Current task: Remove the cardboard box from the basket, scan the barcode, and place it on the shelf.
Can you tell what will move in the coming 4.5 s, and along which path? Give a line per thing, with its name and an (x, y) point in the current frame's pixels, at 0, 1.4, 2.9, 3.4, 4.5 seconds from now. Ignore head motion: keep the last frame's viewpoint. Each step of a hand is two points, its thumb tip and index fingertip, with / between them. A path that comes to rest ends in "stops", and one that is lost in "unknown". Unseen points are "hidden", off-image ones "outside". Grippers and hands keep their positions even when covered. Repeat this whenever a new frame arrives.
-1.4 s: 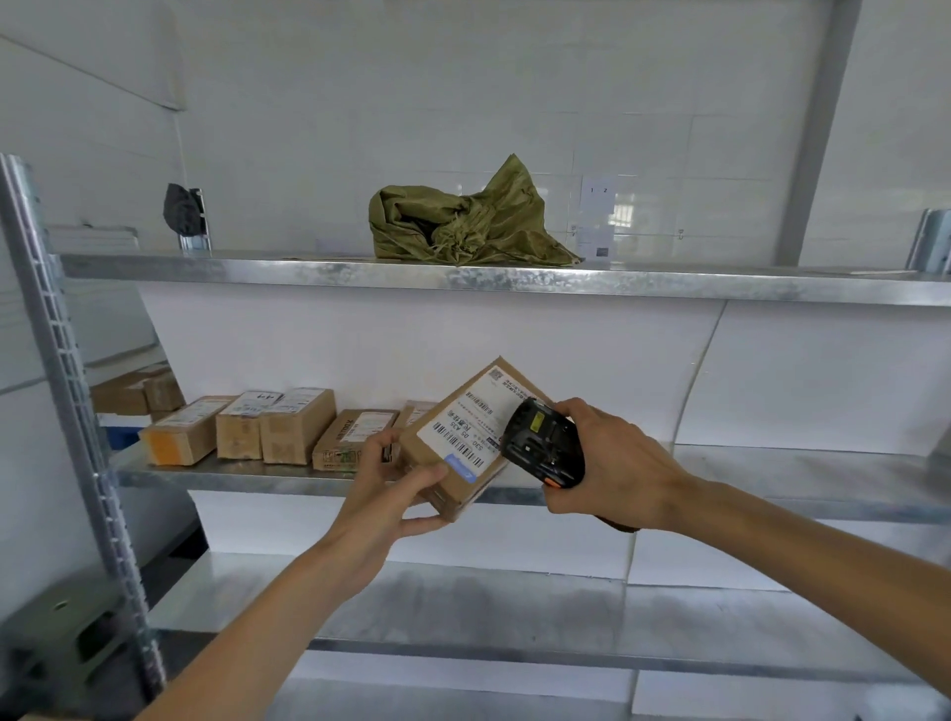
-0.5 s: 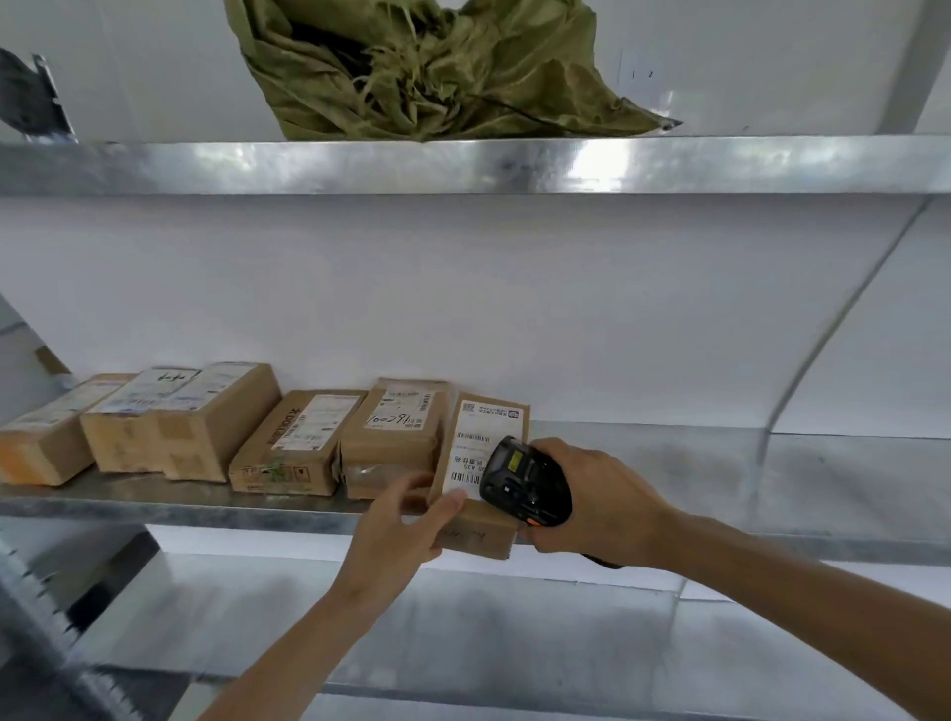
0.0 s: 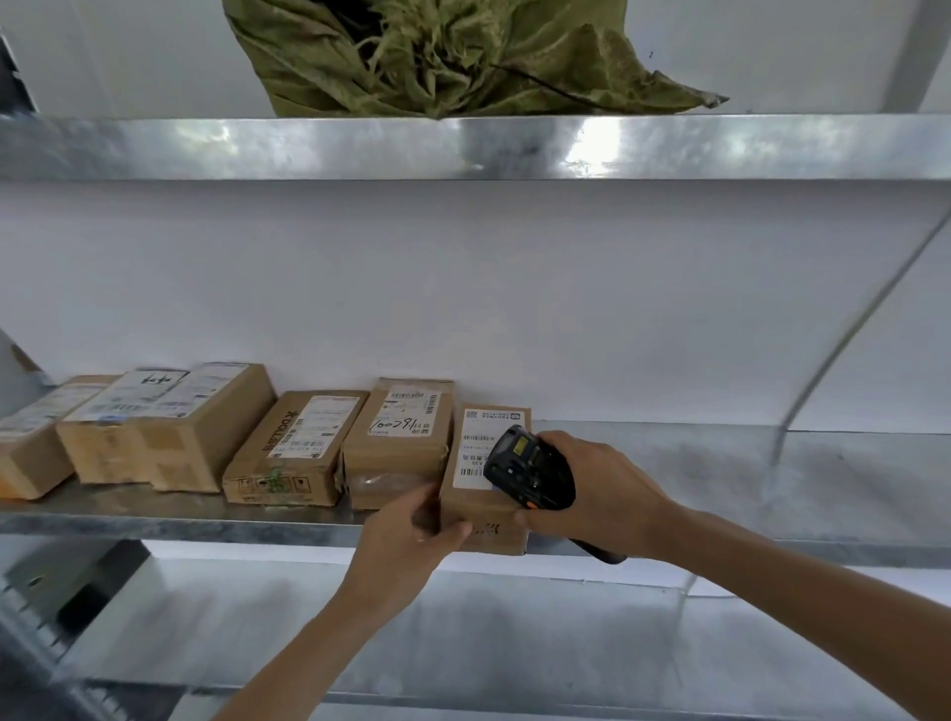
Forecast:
black handheld barcode scanner: (530, 470) (532, 449) outside outside outside
cardboard box with blue-striped white label: (484, 476) (488, 448) stops
left hand: (471, 524)/(465, 491) (454, 499)/(440, 486) outside outside outside
right hand: (516, 513)/(523, 444) (525, 489)/(529, 430) outside outside outside

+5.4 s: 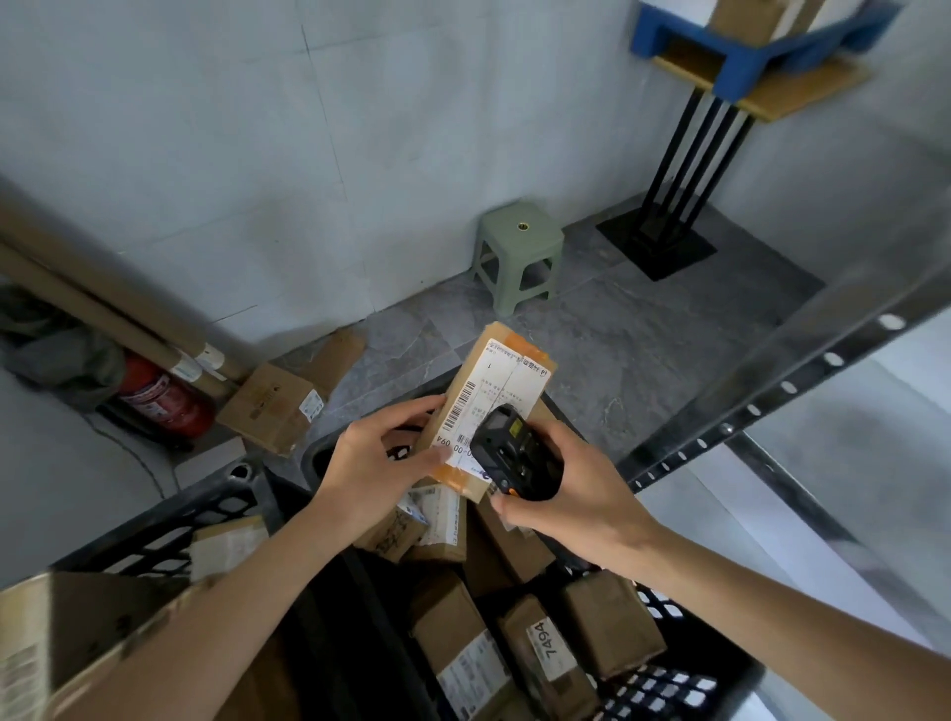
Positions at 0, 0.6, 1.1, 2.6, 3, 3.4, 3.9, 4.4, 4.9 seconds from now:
slim cardboard box with orange tape: (484, 407) outside hidden hidden hidden hidden hidden hidden hidden

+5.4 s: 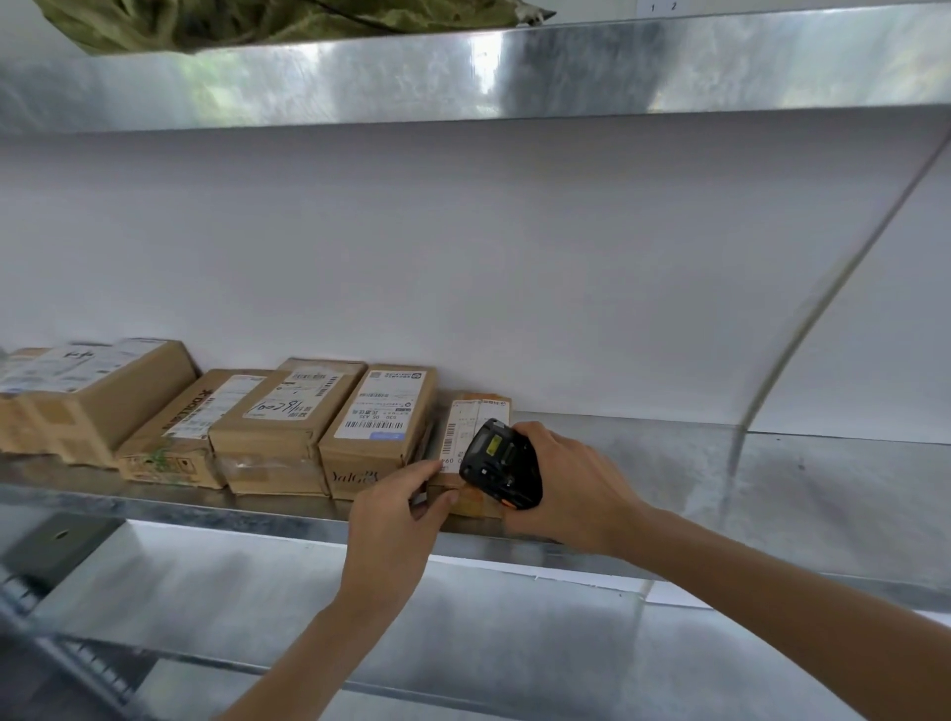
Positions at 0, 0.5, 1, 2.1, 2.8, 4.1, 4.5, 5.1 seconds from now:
black handheld barcode scanner: (502, 465) (503, 460) (435, 472) outside outside outside outside outside
left hand: (455, 497)/(449, 462) (454, 505)/(443, 456) (328, 513)/(326, 467) outside outside outside outside outside
right hand: (495, 506)/(508, 431) (495, 501)/(507, 430) (426, 530)/(427, 420) outside outside outside outside outside

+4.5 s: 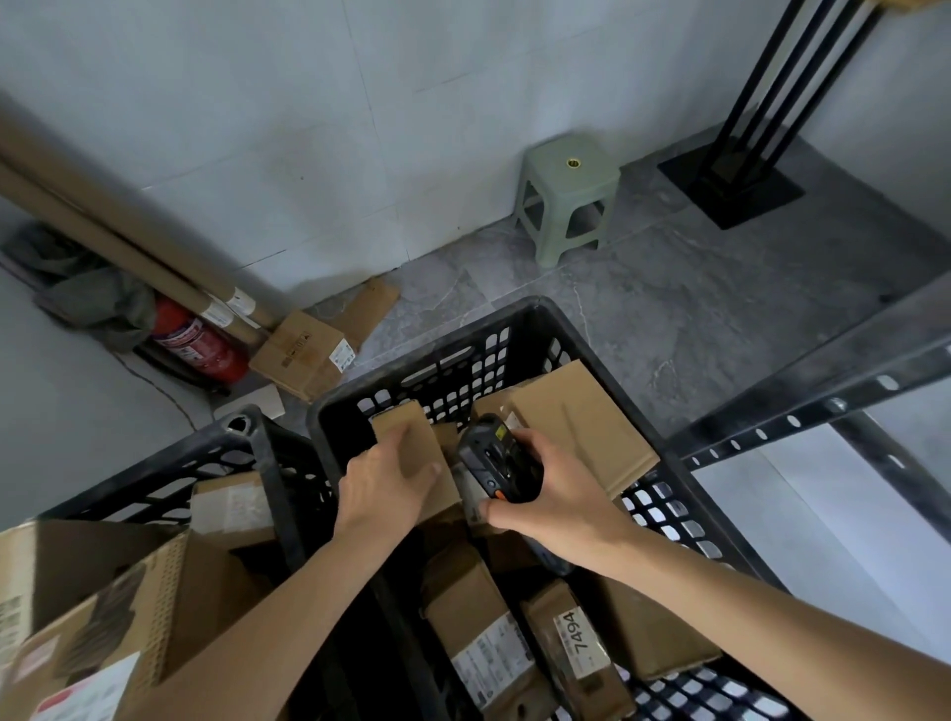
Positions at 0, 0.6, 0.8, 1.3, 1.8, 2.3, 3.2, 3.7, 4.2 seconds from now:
black handheld barcode scanner: (499, 461) (498, 464) (501, 463) (565, 493) hidden hidden hidden hidden hidden
small cardboard box marked 3753: (415, 458) (404, 445) (395, 435) (399, 430) hidden hidden hidden hidden hidden
left hand: (437, 457)/(403, 415) (424, 452)/(390, 406) (406, 439)/(366, 384) (366, 478)/(311, 346) unknown
right hand: (485, 508)/(491, 446) (480, 515)/(490, 452) (482, 516)/(496, 445) (521, 621)/(524, 449) unknown

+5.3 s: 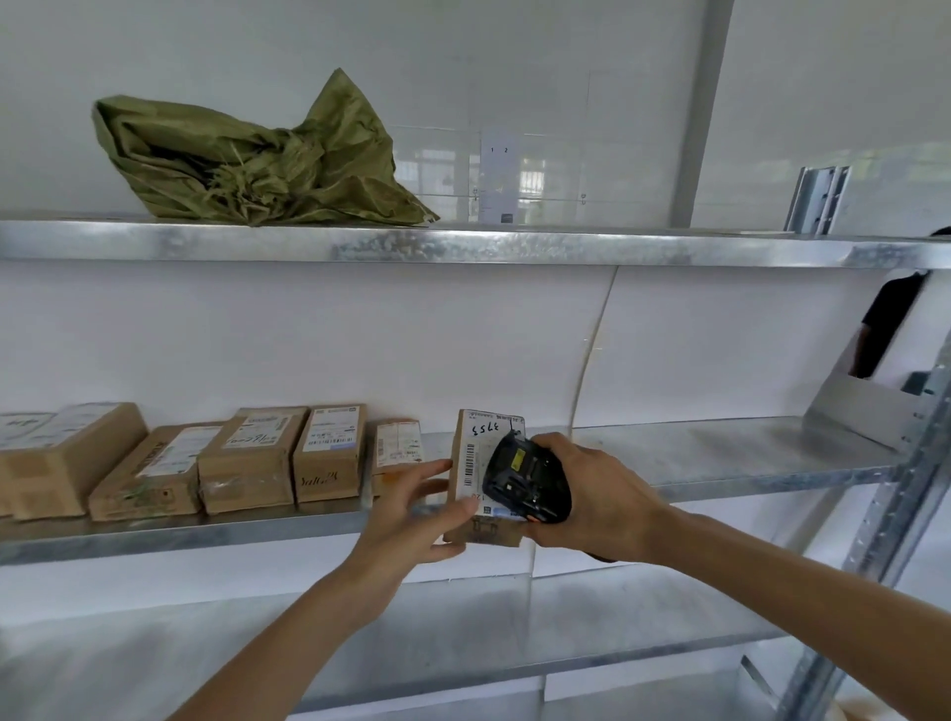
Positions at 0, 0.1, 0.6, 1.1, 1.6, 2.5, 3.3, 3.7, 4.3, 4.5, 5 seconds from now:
black handheld barcode scanner: (528, 479) (529, 471) (510, 456) (484, 445) (475, 438) (476, 425) (154, 488) outside outside outside outside
small cardboard box marked 3753: (486, 474) (489, 469) (474, 472) (452, 462) (447, 453) (442, 442) (445, 434) stops
left hand: (473, 505)/(455, 461) (483, 511)/(464, 459) (472, 502)/(467, 457) (450, 471)/(449, 442) (443, 456)/(432, 426) (438, 447)/(422, 420) outside outside outside outside outside
right hand: (517, 531)/(521, 446) (520, 519)/(520, 444) (509, 488)/(500, 446) (482, 469)/(477, 435) (474, 464)/(470, 426) (480, 451)/(472, 416) (161, 541)/(142, 466) outside outside outside outside

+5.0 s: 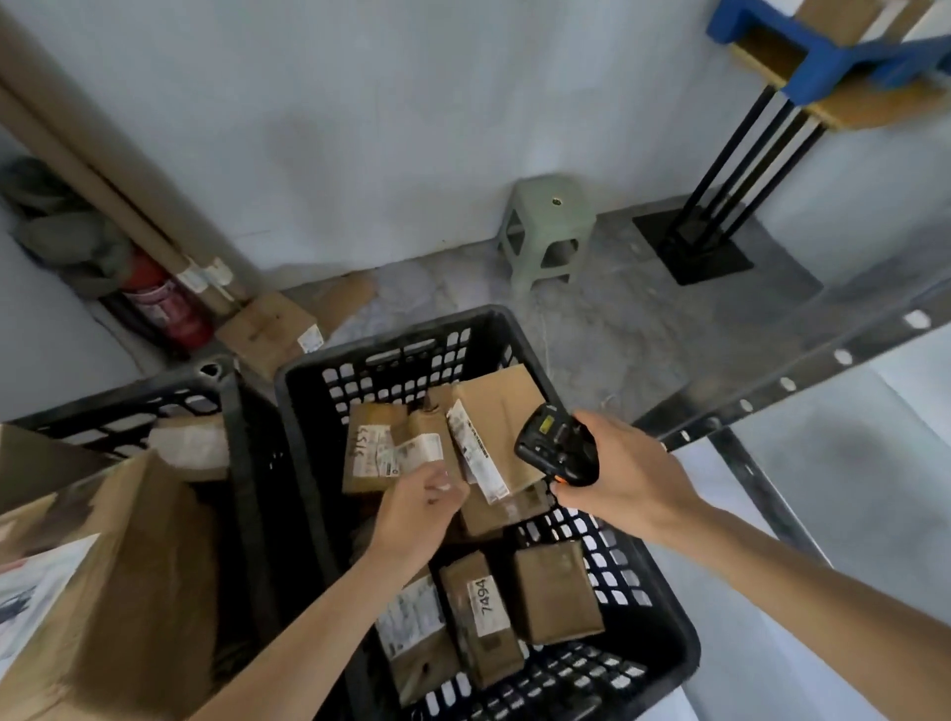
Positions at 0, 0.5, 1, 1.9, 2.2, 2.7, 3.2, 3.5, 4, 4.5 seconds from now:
black handheld barcode scanner: (557, 446) (537, 435) (539, 444) (589, 453) (691, 508) outside hidden hidden hidden hidden
cardboard box with red-logo shipping label: (501, 431) (498, 434) (497, 434) (507, 441) (568, 467) outside hidden hidden hidden hidden
left hand: (468, 483)/(449, 461) (473, 498)/(482, 471) (479, 487)/(479, 474) (499, 491)/(475, 452) (561, 538)/(521, 468) unknown
right hand: (551, 489)/(559, 431) (532, 477)/(539, 413) (531, 485)/(540, 424) (567, 507)/(568, 445) (638, 565)/(649, 487) outside unknown

